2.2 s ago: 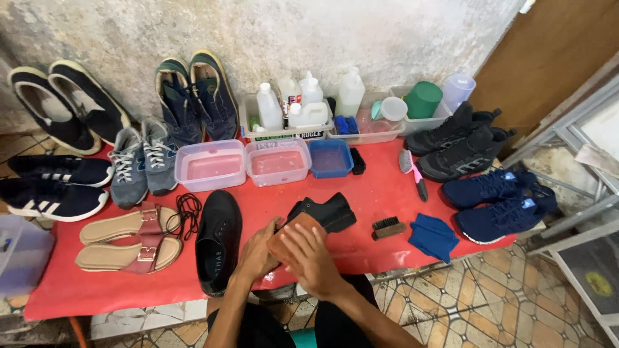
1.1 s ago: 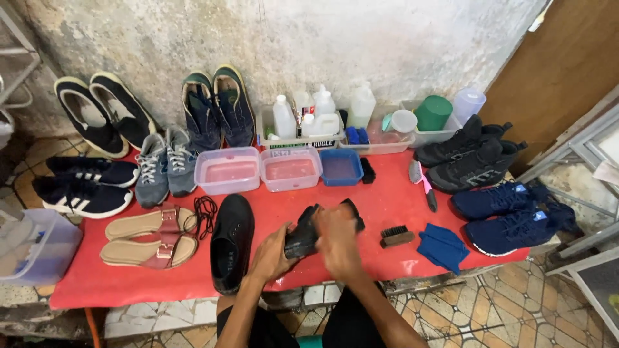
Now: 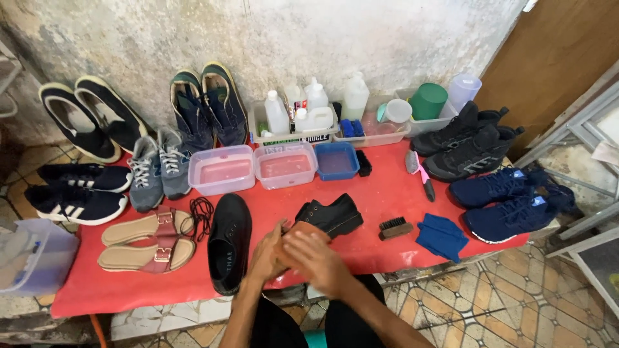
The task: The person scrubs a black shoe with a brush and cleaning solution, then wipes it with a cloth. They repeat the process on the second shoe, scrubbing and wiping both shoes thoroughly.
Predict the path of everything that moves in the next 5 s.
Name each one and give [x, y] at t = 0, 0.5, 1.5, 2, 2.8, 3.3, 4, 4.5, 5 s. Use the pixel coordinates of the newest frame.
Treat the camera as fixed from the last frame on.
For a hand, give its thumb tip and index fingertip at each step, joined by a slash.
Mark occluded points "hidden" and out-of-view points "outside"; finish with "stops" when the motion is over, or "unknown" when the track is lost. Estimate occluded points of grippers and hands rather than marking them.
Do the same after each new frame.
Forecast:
black leather shoe: [321, 221] [309, 229] [314, 227] [314, 227] [324, 219] [309, 232] [324, 222] [308, 232] [328, 219]
orange-brown cloth: [302, 240] [323, 217] [333, 215] [340, 206] [305, 234] [318, 218] [305, 239] [324, 219] [311, 233]
left hand: [297, 255]/[286, 219] [300, 255]/[289, 221] [301, 254]/[299, 222] [299, 254]/[299, 224] [296, 258]/[291, 221] [295, 256]/[289, 221] [293, 258]/[286, 223] [298, 259]/[289, 220] [298, 259]/[290, 219]
right hand: [296, 267]/[287, 244] [314, 236]/[312, 216] [341, 229]/[333, 213] [344, 220]/[345, 200] [300, 252]/[295, 230] [313, 231]/[312, 221] [292, 258]/[289, 235] [319, 236]/[320, 214] [299, 251]/[295, 229]

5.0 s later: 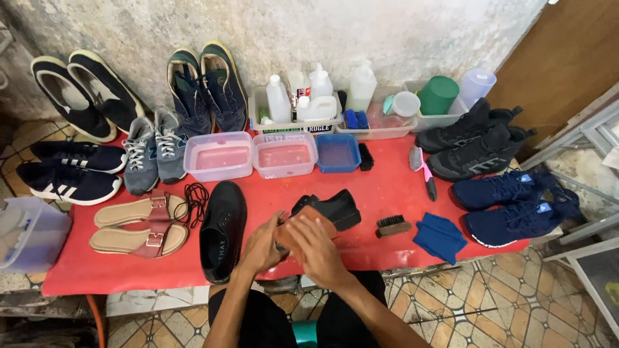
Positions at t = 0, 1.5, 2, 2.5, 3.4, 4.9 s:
black leather shoe: [324, 213] [311, 223] [306, 223] [323, 214] [308, 226] [323, 216]
orange-brown cloth: [305, 227] [339, 206] [330, 212] [307, 232] [329, 212] [305, 232]
right hand: [292, 244]/[288, 222] [340, 217]/[347, 198] [318, 232]/[328, 206] [312, 231]/[300, 228] [324, 229]/[329, 207] [285, 251]/[287, 227]

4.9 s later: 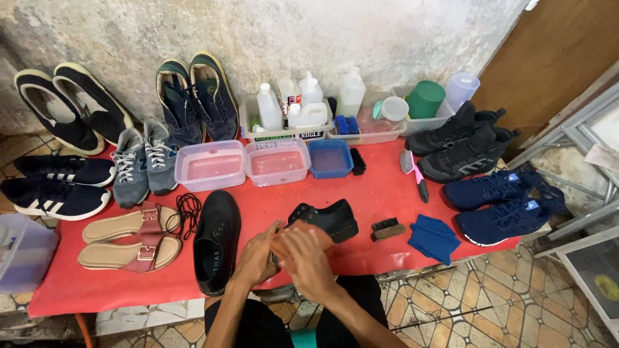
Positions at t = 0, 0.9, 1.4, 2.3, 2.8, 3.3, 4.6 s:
black leather shoe: [319, 222] [302, 235] [319, 224] [300, 245] [303, 247] [300, 246] [331, 236]
orange-brown cloth: [302, 239] [328, 225] [312, 242] [348, 233] [384, 211] [394, 151] [388, 160]
left hand: [278, 259]/[279, 221] [283, 260]/[282, 220] [274, 263]/[281, 224] [345, 238]/[341, 221] [345, 250]/[339, 239] [343, 249]/[339, 238] [311, 249]/[322, 228]
right hand: [282, 259]/[283, 234] [320, 241]/[324, 219] [306, 258]/[302, 235] [348, 254]/[345, 230] [393, 202]/[389, 203] [388, 145]/[407, 138] [321, 267]/[353, 245]

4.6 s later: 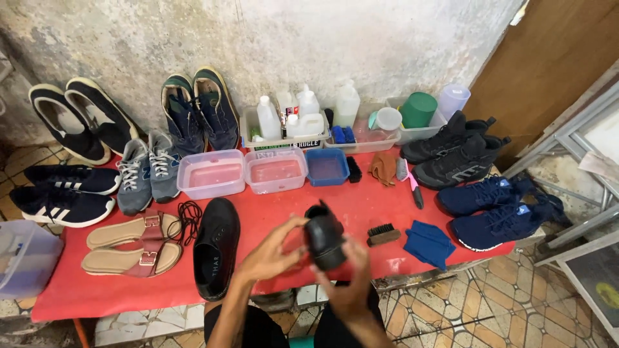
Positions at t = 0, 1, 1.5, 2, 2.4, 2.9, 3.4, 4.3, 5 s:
black leather shoe: [325, 238] [276, 258] [283, 259] [283, 259] [291, 262] [320, 239] [322, 243] [311, 256] [290, 244]
left hand: [305, 250]/[317, 230] [259, 297]/[243, 257] [264, 301]/[249, 258] [266, 301]/[251, 258] [279, 305]/[267, 261] [321, 294]/[342, 289] [344, 313]/[359, 302] [331, 311]/[324, 276] [308, 264]/[274, 215]
right hand: [316, 269]/[347, 246] [299, 275]/[300, 246] [296, 279]/[286, 256] [297, 279]/[291, 254] [309, 274]/[316, 260] [341, 265]/[324, 261] [354, 301]/[343, 277] [331, 262]/[315, 262] [367, 244]/[389, 228]

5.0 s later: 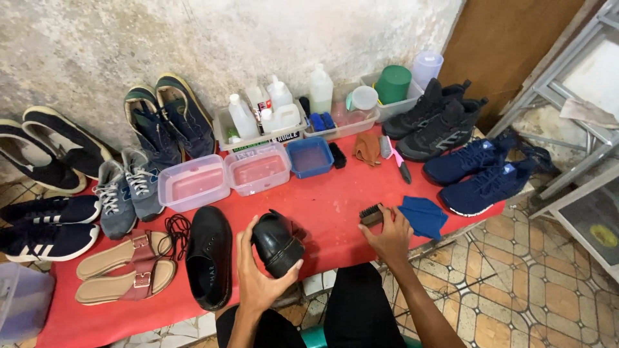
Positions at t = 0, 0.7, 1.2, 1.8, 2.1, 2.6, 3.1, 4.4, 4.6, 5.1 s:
black leather shoe: [278, 244] [258, 251] [262, 249] [262, 248] [275, 238] [309, 228] [300, 224] [301, 222] [298, 218] [297, 226]
wooden shoe brush: [373, 215] [279, 157] [263, 157] [254, 151] [266, 159] [316, 203] [317, 206] [318, 204] [307, 222] [308, 227]
left hand: [299, 260]/[256, 216] [279, 268]/[225, 229] [287, 265]/[233, 229] [287, 264]/[232, 226] [300, 251]/[247, 210] [337, 243]/[299, 209] [328, 236]/[291, 207] [331, 240]/[292, 207] [324, 247]/[291, 207] [321, 251]/[289, 208]
right hand: [361, 227]/[380, 207] [270, 171]/[277, 147] [256, 170]/[265, 150] [243, 150]/[258, 149] [269, 148]/[268, 155] [312, 215]/[309, 187] [304, 236]/[309, 196] [301, 239]/[311, 195] [297, 249]/[306, 205] [302, 248]/[310, 208]

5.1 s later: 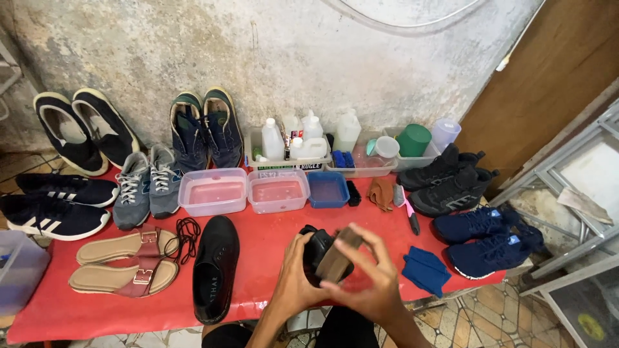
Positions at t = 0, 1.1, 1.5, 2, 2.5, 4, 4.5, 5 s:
wooden shoe brush: [339, 255] [327, 243] [326, 247] [333, 255] [341, 251] [345, 251] [356, 245] [349, 241]
left hand: [337, 283]/[313, 234] [337, 288]/[322, 241] [335, 290]/[316, 240] [330, 292]/[316, 230] [325, 288]/[305, 235] [337, 284]/[318, 240] [333, 282]/[306, 235] [337, 281]/[307, 230]
right hand: [328, 275]/[346, 237] [313, 266]/[321, 227] [317, 269]/[328, 226] [327, 277]/[335, 231] [339, 267]/[346, 230] [323, 269]/[349, 240] [334, 260]/[360, 234] [328, 253]/[354, 227]

